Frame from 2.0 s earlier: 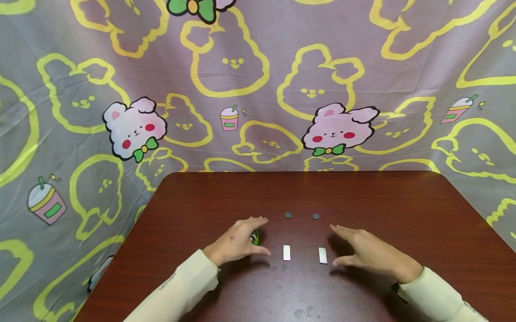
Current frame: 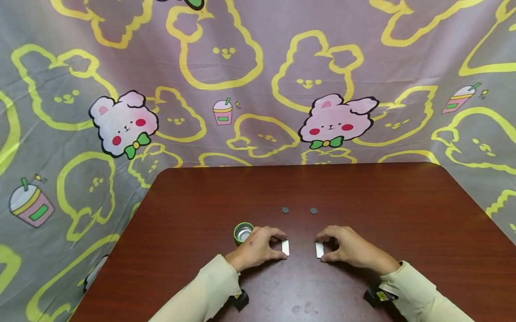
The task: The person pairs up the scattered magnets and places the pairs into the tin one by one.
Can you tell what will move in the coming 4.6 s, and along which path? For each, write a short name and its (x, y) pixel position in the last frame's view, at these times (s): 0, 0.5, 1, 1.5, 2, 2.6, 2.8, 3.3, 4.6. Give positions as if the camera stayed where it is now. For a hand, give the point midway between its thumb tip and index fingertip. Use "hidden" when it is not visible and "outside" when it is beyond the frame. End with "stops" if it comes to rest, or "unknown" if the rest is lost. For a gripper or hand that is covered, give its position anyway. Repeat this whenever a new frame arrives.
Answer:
silver rectangular magnet: (285, 248) (290, 247) (293, 246) (296, 247) (296, 247) (295, 248) (295, 248) (296, 247) (278, 230)
silver rectangular magnet: (319, 250) (313, 249) (306, 248) (303, 248) (303, 248) (303, 248) (303, 248) (304, 248) (285, 230)
left hand: (287, 249) (293, 247) (296, 248) (294, 244) (277, 232) (250, 229) (247, 230) (246, 235) (246, 236)
right hand: (318, 252) (312, 250) (306, 250) (302, 250) (301, 250) (301, 251) (302, 251) (303, 252) (284, 231)

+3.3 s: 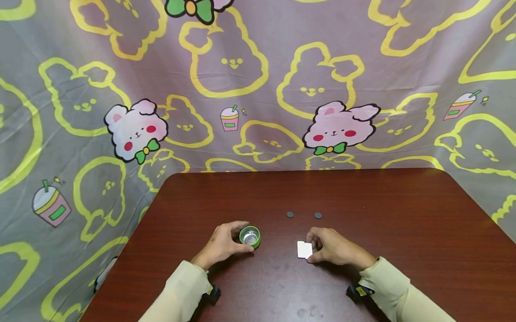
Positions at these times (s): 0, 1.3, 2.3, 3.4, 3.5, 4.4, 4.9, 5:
silver rectangular magnet: (301, 250) (283, 232) (261, 228) (251, 232) (251, 232) (248, 235) stops
silver rectangular magnet: (308, 250) (289, 232) (268, 228) (258, 232) (257, 232) (253, 235) stops
right hand: (307, 254) (289, 234) (267, 227) (256, 232) (256, 231) (255, 236) stops

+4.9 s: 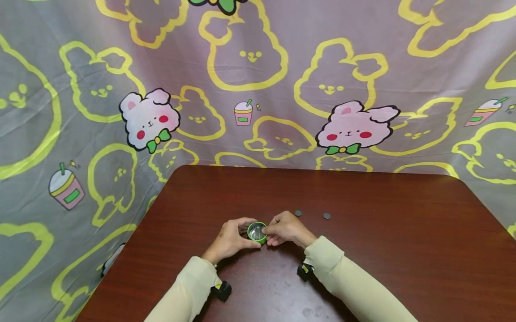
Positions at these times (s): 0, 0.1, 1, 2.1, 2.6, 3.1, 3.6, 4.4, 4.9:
dark round magnet: (327, 216) (327, 216) (327, 216) (327, 216) (327, 216) (327, 216) (320, 218) (313, 217) (313, 217)
left hand: (260, 235) (260, 235) (281, 218) (299, 213) (300, 212) (300, 213) (303, 215) stops
right hand: (263, 234) (263, 234) (292, 223) (328, 216) (330, 215) (327, 215) (320, 216) (314, 216) (315, 216)

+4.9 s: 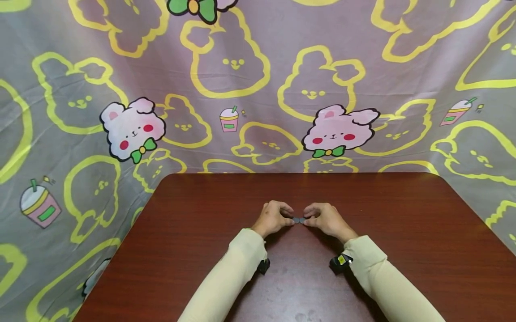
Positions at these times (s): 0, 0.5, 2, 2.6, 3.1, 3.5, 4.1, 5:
dark round magnet: (296, 220) (296, 221) (297, 220) (299, 222) (300, 223) (299, 223) (290, 223) (270, 229)
dark round magnet: (302, 220) (302, 221) (302, 219) (304, 219) (303, 219) (302, 219) (294, 220) (274, 226)
left hand: (294, 219) (281, 217) (249, 239) stops
right hand: (304, 218) (305, 221) (302, 222) (302, 219) (303, 220) (301, 218) (293, 218) (271, 225)

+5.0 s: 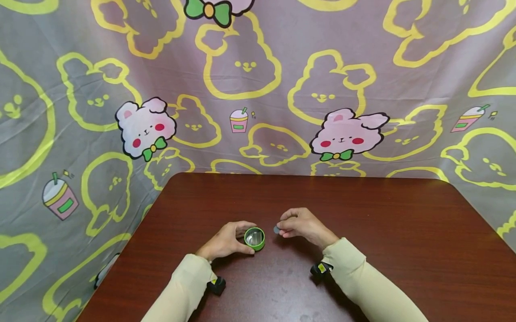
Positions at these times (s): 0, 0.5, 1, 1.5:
dark round magnet: (277, 230) (267, 234) (258, 235) (255, 236)
dark round magnet: (281, 226) (270, 230) (261, 231) (257, 230)
right hand: (278, 226) (268, 229) (260, 230) (255, 227)

